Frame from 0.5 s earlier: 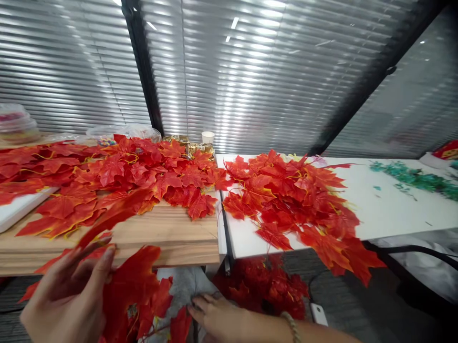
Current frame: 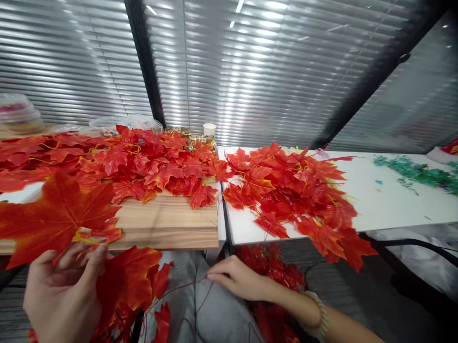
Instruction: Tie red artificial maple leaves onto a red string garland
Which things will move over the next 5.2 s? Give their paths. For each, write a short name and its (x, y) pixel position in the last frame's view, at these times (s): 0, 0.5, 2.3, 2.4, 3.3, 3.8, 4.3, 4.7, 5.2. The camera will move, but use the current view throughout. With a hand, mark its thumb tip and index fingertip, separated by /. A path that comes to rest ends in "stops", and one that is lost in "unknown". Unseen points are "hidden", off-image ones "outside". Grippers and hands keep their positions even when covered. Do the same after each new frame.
red maple leaf sprig with yellow stem: hidden (114, 232) (215, 254) (233, 265) (195, 232) (191, 243) (193, 260) (186, 248) (184, 246)
red string garland with maple leaves: (168, 300) (183, 297) (275, 313) (290, 329) (228, 295) (218, 297) (228, 295) (219, 275) (220, 285)
right hand: (209, 278)/(209, 288) (256, 253)/(250, 263) outside outside (272, 246)/(257, 243) (254, 242)/(252, 251) (284, 218)/(278, 226) (312, 246)/(305, 250) (326, 338)/outside

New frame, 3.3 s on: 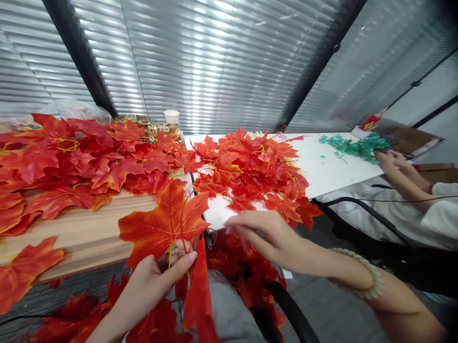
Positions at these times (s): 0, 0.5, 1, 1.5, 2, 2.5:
red maple leaf sprig with yellow stem: (169, 232) (166, 242) (172, 256) (163, 245) (161, 244) (156, 247)
red string garland with maple leaves: (199, 291) (190, 295) (202, 289) (191, 271) (194, 280) (195, 274)
left hand: (196, 253)/(183, 268) (190, 266)/(182, 278) (187, 279)/(185, 279) (178, 257)/(180, 258) (179, 256)/(175, 268) (176, 259)/(174, 266)
right hand: (239, 230)/(225, 230) (222, 230)/(221, 239) (248, 200)/(245, 209) (274, 221)/(269, 226) (287, 298)/(289, 306) (240, 285)/(234, 289)

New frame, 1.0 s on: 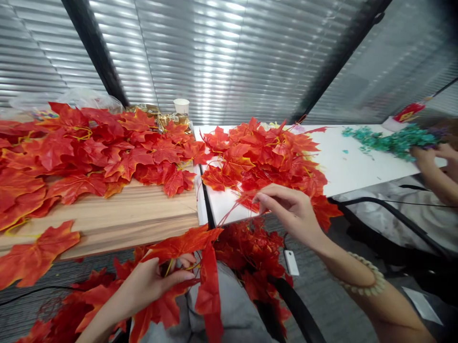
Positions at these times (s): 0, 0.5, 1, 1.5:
red maple leaf sprig with yellow stem: (179, 248) (170, 236) (168, 235) (163, 237)
red string garland with maple leaves: (208, 284) (197, 265) (200, 274) (201, 267)
left hand: (193, 271)/(190, 271) (185, 249)/(187, 250) (186, 248)/(182, 259) (182, 251)/(180, 257)
right hand: (261, 197)/(256, 206) (289, 221)/(282, 225) (301, 307)/(301, 314) (247, 282)/(240, 285)

